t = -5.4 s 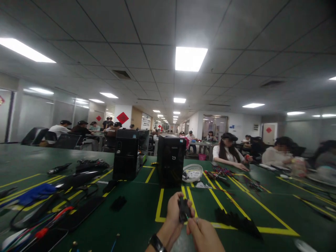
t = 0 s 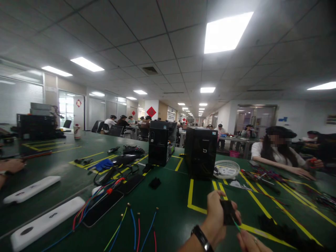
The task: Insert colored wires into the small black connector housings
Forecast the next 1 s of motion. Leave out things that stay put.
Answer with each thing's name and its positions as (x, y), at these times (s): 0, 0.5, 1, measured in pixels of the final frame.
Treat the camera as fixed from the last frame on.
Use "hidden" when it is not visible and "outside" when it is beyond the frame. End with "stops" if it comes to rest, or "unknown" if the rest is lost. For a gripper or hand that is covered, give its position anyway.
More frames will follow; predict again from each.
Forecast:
small black connector housing: (227, 212) (223, 217) (219, 212)

